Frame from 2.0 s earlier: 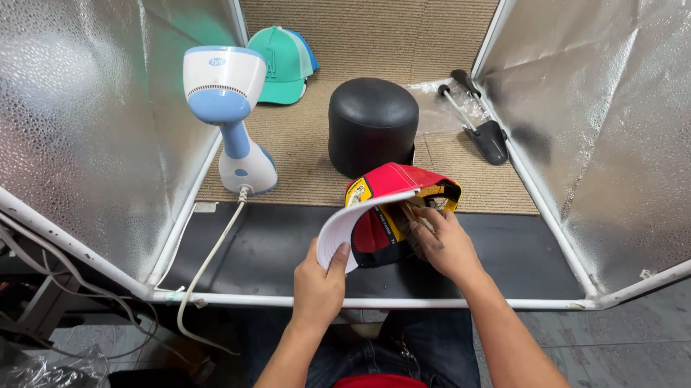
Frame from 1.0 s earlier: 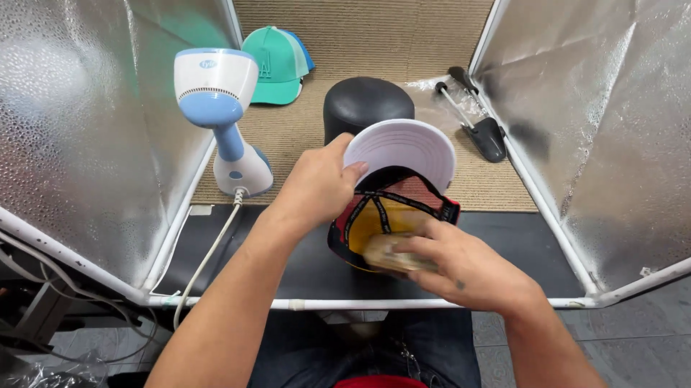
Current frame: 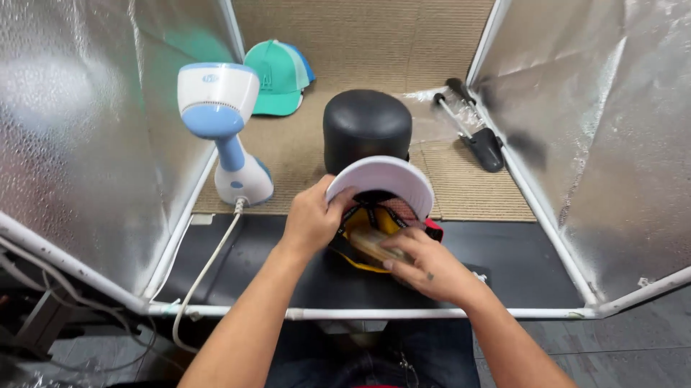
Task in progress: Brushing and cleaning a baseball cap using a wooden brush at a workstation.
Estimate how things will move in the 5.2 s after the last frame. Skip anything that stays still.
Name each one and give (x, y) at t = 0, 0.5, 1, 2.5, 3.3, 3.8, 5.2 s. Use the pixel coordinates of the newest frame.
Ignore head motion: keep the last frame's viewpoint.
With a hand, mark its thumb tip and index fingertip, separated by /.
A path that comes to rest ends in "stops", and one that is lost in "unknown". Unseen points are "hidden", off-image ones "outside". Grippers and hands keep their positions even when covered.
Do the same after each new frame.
red and yellow cap with white brim: (381, 210) (404, 211) (404, 217) (380, 207) (403, 198) (404, 208) (393, 225)
wooden brush: (378, 246) (367, 253) (395, 271) (371, 233) (370, 241) (388, 244) (380, 165)
left hand: (354, 189)/(346, 191) (399, 171)/(397, 161) (404, 170)/(405, 159) (361, 168)/(356, 157) (381, 168)/(373, 169) (396, 179)/(388, 174) (372, 261)/(354, 252)
right hand: (388, 265)/(380, 246) (373, 281)/(368, 265) (407, 295)/(403, 284) (383, 252)/(376, 240) (384, 273)/(384, 256) (398, 265)/(401, 252) (386, 196)/(379, 175)

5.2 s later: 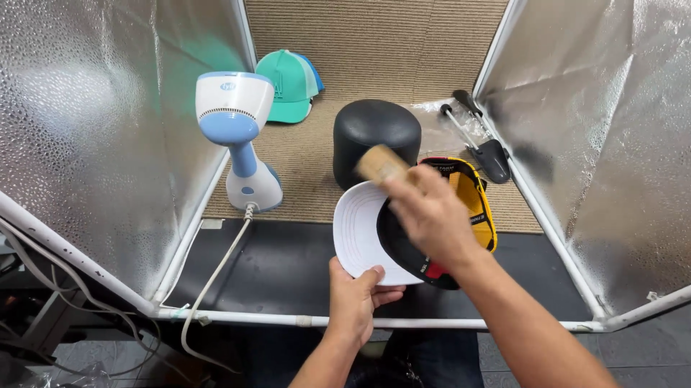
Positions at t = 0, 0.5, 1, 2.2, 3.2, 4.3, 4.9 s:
red and yellow cap with white brim: (399, 232) (408, 223) (385, 214) (389, 229) (383, 236) (386, 224) (388, 247)
wooden brush: (389, 172) (378, 201) (400, 287) (421, 226) (455, 235) (485, 209) (485, 209)
left hand: (379, 267)/(360, 257) (382, 277)/(365, 251) (349, 264)/(330, 236) (357, 269)/(360, 255) (342, 271)/(343, 260) (363, 283)/(359, 267) (362, 287)/(358, 264)
right hand: (394, 203)/(387, 182) (385, 224)/(377, 215) (406, 311)/(386, 290) (410, 237)/(405, 220) (453, 257)/(447, 239) (352, 238)/(336, 230) (331, 201)/(341, 201)

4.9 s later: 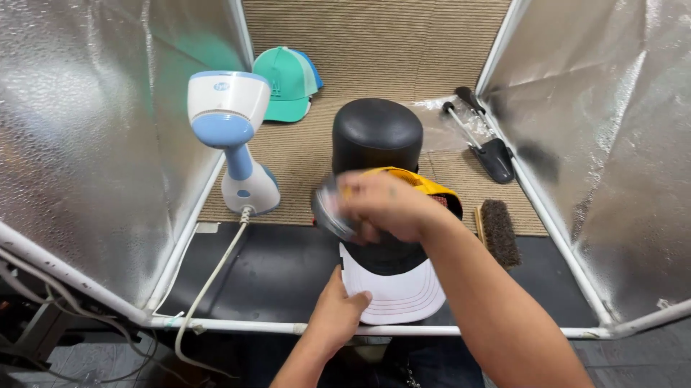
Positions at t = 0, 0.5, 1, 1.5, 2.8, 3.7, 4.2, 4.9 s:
red and yellow cap with white brim: (391, 253) (383, 241) (388, 238) (392, 219) (385, 235) stops
black and white patterned insert strip: hidden hidden (492, 137) (400, 238) (383, 233) (397, 226) (405, 226) (403, 227)
left hand: (364, 294)/(360, 270) (361, 273)/(341, 258) (349, 254)/(334, 251) (315, 251)/(324, 234) (363, 206)/(362, 207) (353, 203)/(355, 204) (349, 207)/(356, 207) (355, 205)/(355, 204)
right hand: (331, 207)/(342, 208) (412, 187)/(426, 161) (550, 172)/(548, 147) (467, 231)/(452, 216) (396, 219)/(395, 220) (354, 262)/(353, 250) (354, 260)/(354, 250) (349, 253)/(344, 241)

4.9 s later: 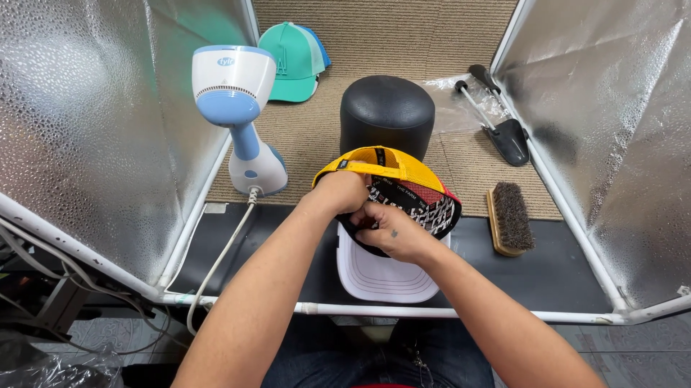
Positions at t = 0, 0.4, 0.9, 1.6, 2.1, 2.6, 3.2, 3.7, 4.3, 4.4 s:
red and yellow cap with white brim: (391, 216) (391, 214) (390, 215) (398, 214) (390, 216) (377, 215) (378, 213) (386, 217) (377, 222) (378, 222)
black and white patterned insert strip: (410, 210) (414, 211) (410, 211) (409, 211) (399, 212) (402, 204) (399, 209) (394, 219) (376, 228) (375, 228)
left hand: (361, 187)/(362, 186) (358, 189)/(359, 187) (357, 189)/(359, 188) (360, 209)/(367, 197) (372, 203)/(372, 191) (405, 224)/(406, 184) (396, 223)/(405, 188) (377, 233)/(365, 216) (359, 240)/(356, 231) (362, 248)/(357, 227)
right hand: (355, 236)/(350, 223) (360, 232)/(352, 218) (359, 232)/(351, 217) (446, 206)/(442, 194) (425, 208)/(422, 214) (412, 227)/(417, 229) (416, 229)/(419, 225) (423, 223)/(433, 214) (402, 242)/(396, 241) (403, 239)/(398, 237)

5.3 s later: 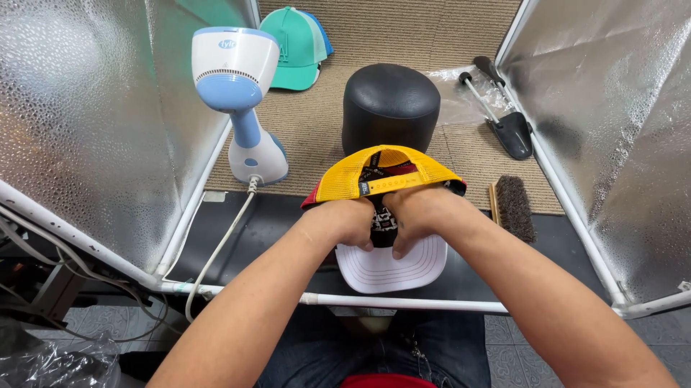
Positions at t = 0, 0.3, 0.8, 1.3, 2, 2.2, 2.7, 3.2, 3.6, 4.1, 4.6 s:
red and yellow cap with white brim: (385, 210) (386, 211) (386, 212) (389, 206) (428, 243) (414, 187) (396, 127) (416, 172) (419, 197) (412, 206) (414, 213)
left hand: (367, 247)/(361, 226) (366, 249)/(358, 223) (372, 220)/(372, 203) (392, 249)/(396, 257) (405, 173)/(425, 135) (367, 119)/(370, 115) (364, 71)/(366, 61) (367, 105)/(368, 98) (367, 123)/(369, 138) (340, 153)/(345, 159) (443, 277)/(447, 268)
right hand: (390, 254)/(393, 221) (389, 259)/(390, 218) (379, 260)/(379, 219) (427, 136)/(400, 150) (447, 230)/(428, 210) (506, 160)/(473, 103) (422, 75)/(419, 63) (449, 107)/(439, 99) (448, 138)/(445, 132) (438, 147)/(431, 144) (402, 123)/(395, 111)

